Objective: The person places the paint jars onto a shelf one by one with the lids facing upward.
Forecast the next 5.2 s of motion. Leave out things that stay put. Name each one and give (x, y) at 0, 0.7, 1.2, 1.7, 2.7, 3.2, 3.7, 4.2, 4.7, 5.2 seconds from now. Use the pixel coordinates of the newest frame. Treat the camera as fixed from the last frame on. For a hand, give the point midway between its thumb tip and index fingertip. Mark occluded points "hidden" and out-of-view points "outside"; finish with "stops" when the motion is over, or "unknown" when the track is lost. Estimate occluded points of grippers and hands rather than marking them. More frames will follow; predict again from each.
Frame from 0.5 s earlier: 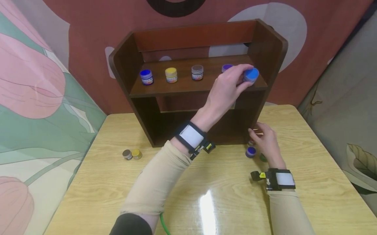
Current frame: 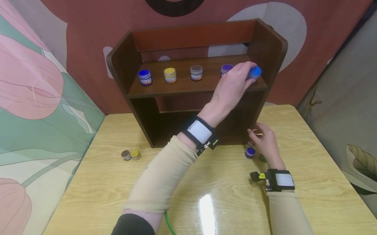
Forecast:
left hand: (258, 73) (261, 71) (260, 71) (260, 70) (251, 93) (213, 123) (165, 146) (134, 149) (130, 154) (129, 152)

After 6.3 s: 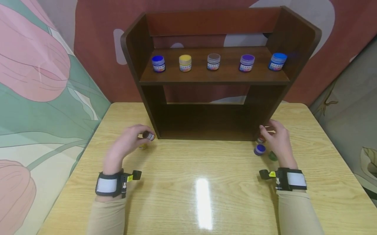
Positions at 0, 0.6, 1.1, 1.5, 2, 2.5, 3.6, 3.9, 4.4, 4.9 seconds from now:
small gray paint jar: (148, 136) (157, 134) (163, 132) (168, 130) (175, 125) (175, 122) hidden hidden hidden hidden
left hand: (153, 138) (162, 136) (168, 133) (173, 131) (179, 125) (177, 121) (173, 116) stops

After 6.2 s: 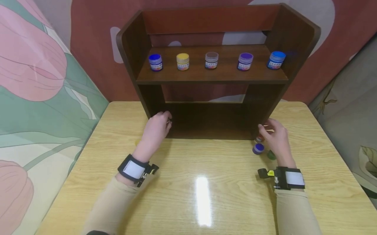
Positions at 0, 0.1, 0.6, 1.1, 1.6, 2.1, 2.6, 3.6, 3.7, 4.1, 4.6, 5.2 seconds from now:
small yellow paint jar: (137, 142) (137, 142) (137, 142) (137, 142) (142, 144) (148, 143) (159, 143) (173, 146) stops
left hand: (172, 121) (169, 123) (148, 134) (143, 144) (143, 145) (152, 145) (166, 146) (178, 147) stops

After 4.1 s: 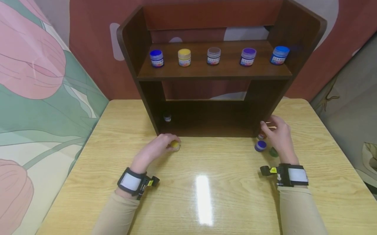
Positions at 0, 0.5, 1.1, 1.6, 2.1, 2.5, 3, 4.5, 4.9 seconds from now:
small yellow paint jar: (175, 145) (176, 145) (176, 145) (175, 145) (175, 141) (176, 139) (178, 136) (187, 121) (186, 119)
left hand: (179, 147) (181, 147) (181, 146) (180, 147) (181, 143) (181, 140) (182, 136) (190, 120) (189, 119)

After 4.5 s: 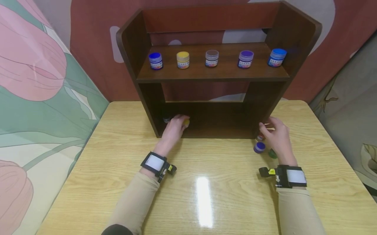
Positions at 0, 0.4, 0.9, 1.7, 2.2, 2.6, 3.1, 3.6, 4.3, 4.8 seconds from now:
left hand: (189, 122) (189, 120) (189, 119) (188, 118) (188, 117) (188, 117) (188, 117) (188, 117) (186, 112) (175, 104)

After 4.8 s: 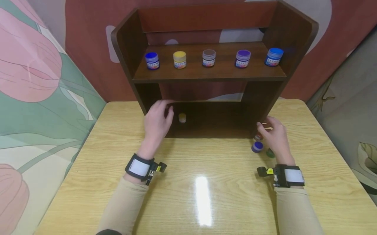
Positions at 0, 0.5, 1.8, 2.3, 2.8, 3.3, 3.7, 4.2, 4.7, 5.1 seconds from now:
small purple paint jar: (257, 147) (257, 147) (257, 147) (257, 147) (257, 147) (257, 146) (257, 146) (252, 143) (249, 141) (247, 143)
left hand: (173, 104) (144, 101) (152, 113) stops
right hand: (260, 120) (260, 120) (260, 121) (259, 129) (257, 141) (256, 148) (256, 147) (251, 144) (246, 142) (246, 144)

